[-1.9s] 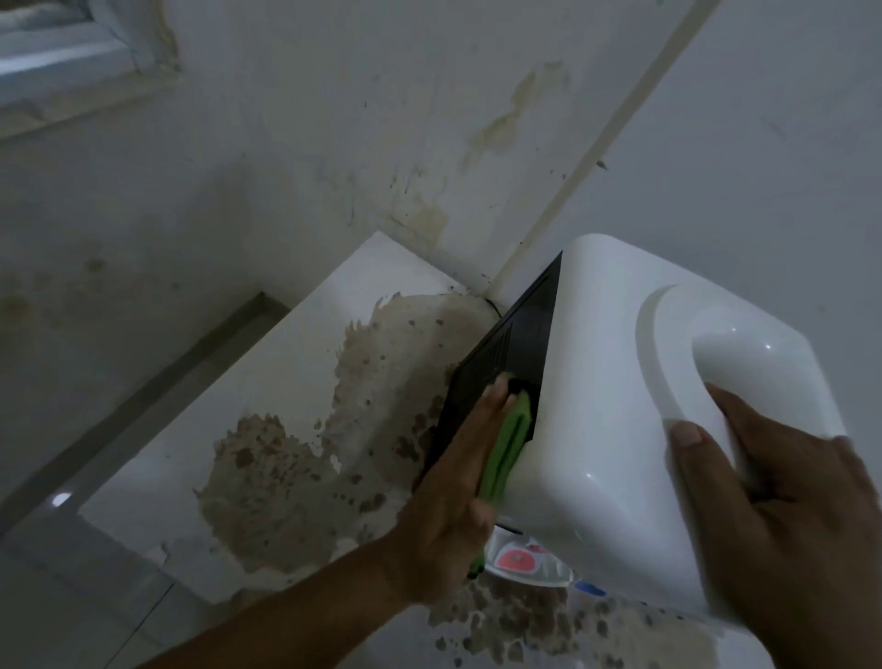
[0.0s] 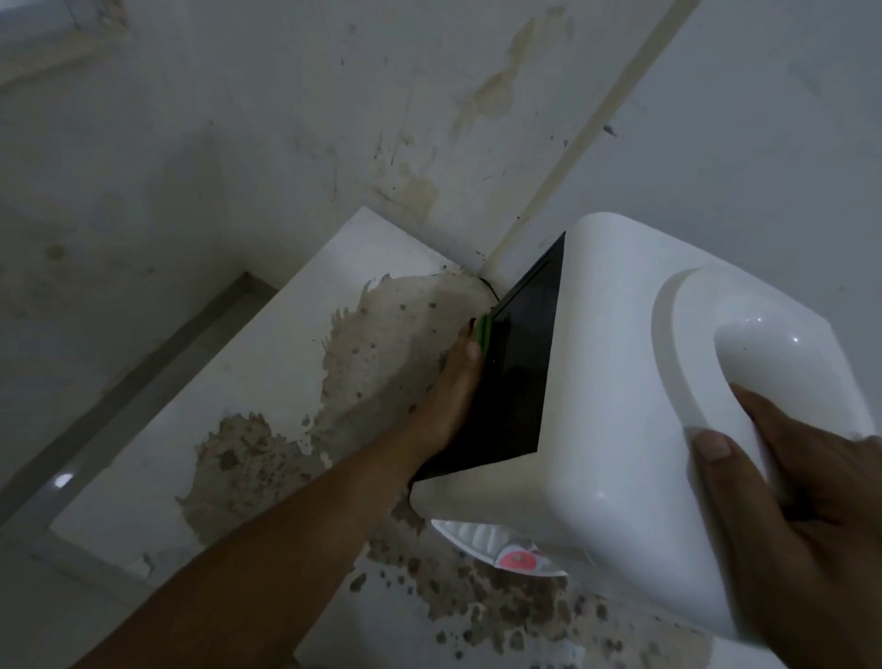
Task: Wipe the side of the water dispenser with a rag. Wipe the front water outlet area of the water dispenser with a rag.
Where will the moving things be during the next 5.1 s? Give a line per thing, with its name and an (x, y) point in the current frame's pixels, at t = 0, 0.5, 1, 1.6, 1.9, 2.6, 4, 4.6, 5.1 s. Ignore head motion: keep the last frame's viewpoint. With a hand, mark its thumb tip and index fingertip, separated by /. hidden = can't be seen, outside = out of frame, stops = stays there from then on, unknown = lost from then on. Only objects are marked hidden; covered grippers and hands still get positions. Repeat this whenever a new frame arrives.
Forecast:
green rag with black edge: hidden hidden hidden (547, 485) (484, 513) (468, 550) (488, 527) (465, 585) (479, 536)

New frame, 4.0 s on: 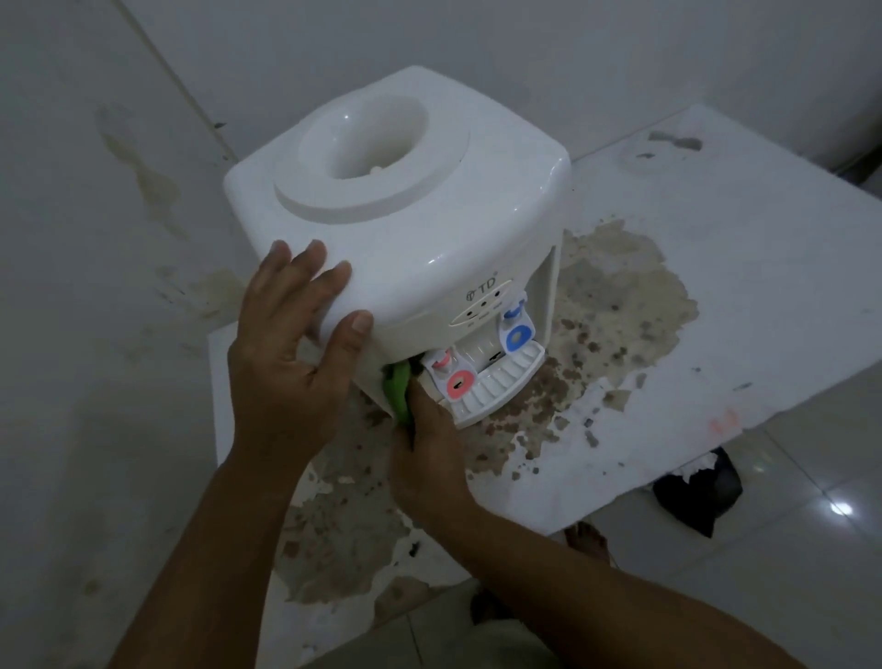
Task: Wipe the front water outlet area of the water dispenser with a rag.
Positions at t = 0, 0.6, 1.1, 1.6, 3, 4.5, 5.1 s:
green rag with black edge: (400, 390) (479, 434) (443, 401) (452, 410) (543, 325) (484, 402) (511, 390)
left hand: (354, 313)/(330, 271) (360, 319)/(336, 277) (358, 318)/(336, 277) (359, 319)/(339, 280) (399, 338)/(340, 280) stops
right hand: (397, 409)/(393, 368) (492, 437)/(489, 424) (442, 415)/(438, 383) (447, 405)/(445, 375) (529, 364)/(533, 334) (500, 430)/(486, 386) (510, 414)/(509, 368)

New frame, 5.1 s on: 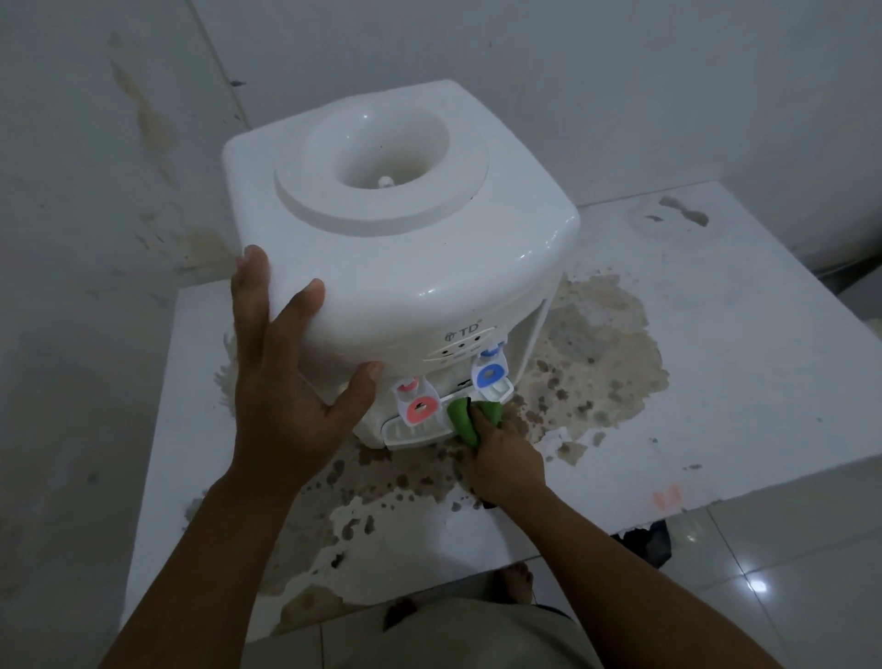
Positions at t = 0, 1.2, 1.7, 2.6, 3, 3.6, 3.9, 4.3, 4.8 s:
green rag with black edge: (471, 421) (452, 435) (444, 423) (453, 409) (468, 418) (503, 409) (488, 406) (509, 412) (500, 404)
right hand: (465, 444)/(474, 398) (456, 460)/(452, 424) (426, 438)/(432, 410) (446, 414)/(441, 398) (465, 435)/(466, 397) (496, 422)/(503, 379) (480, 421)/(482, 395) (511, 389)/(503, 377) (494, 407)/(491, 382)

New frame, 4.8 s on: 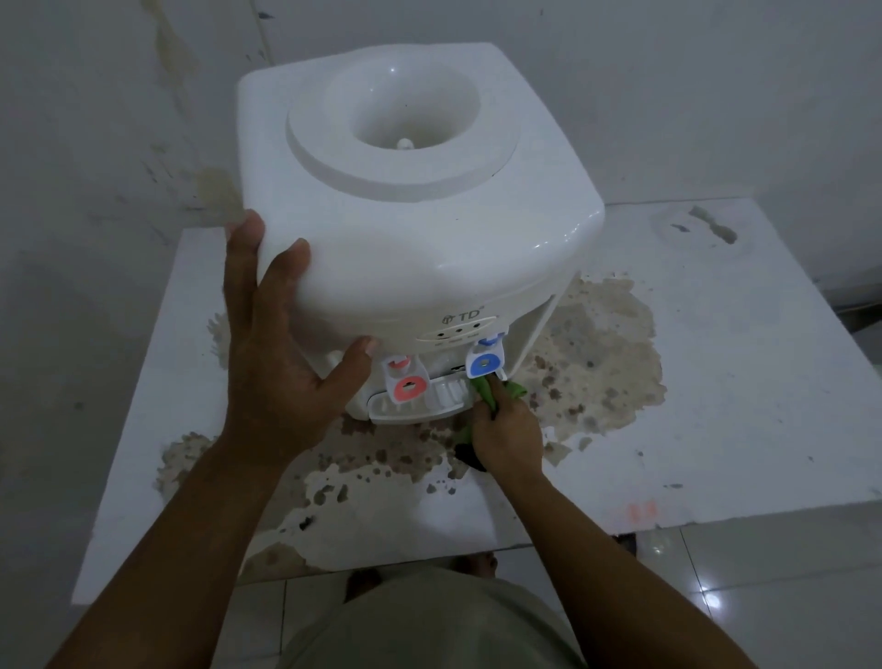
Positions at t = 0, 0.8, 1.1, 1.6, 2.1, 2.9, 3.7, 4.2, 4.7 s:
green rag with black edge: (491, 395) (474, 428) (487, 413) (491, 406) (481, 425) (449, 436) (445, 414) (483, 400) (410, 409)
right hand: (485, 397)/(485, 372) (476, 378)/(477, 392) (487, 390)/(480, 381) (493, 394)/(494, 369) (490, 374)/(485, 381) (451, 394)/(449, 409) (439, 414)/(443, 385) (475, 401)/(485, 374) (401, 430)/(395, 404)

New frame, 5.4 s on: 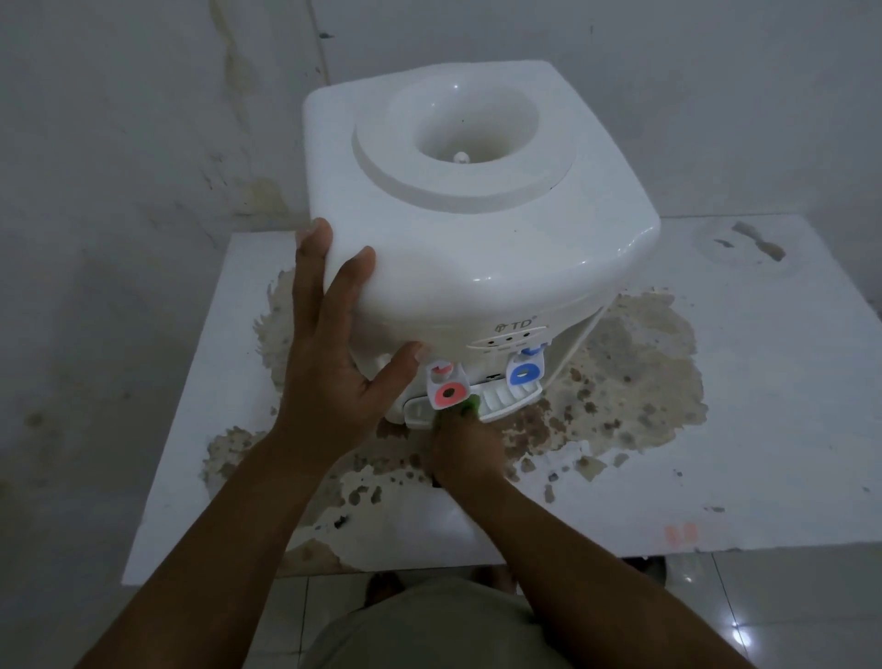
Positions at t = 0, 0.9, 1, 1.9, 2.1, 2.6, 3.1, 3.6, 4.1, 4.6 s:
green rag with black edge: (464, 408) (523, 399) (514, 401) (526, 384) (497, 386) (450, 407) (497, 406) (453, 419) (537, 395) (433, 410)
left hand: (416, 337)/(363, 253) (419, 443)/(392, 375) (429, 444)/(397, 394) (427, 426)/(393, 406) (428, 425)/(390, 402) (423, 427)/(390, 394) (416, 425)/(386, 393) (418, 426)/(386, 392) (416, 425)/(387, 393) (416, 422)/(380, 385)
right hand: (446, 431)/(456, 411) (519, 409)/(522, 377) (505, 411)/(508, 377) (527, 408)/(524, 387) (495, 417)/(490, 392) (459, 425)/(450, 399) (505, 432)/(490, 393) (456, 450)/(452, 426) (535, 412)/(538, 395) (432, 414)/(431, 399)

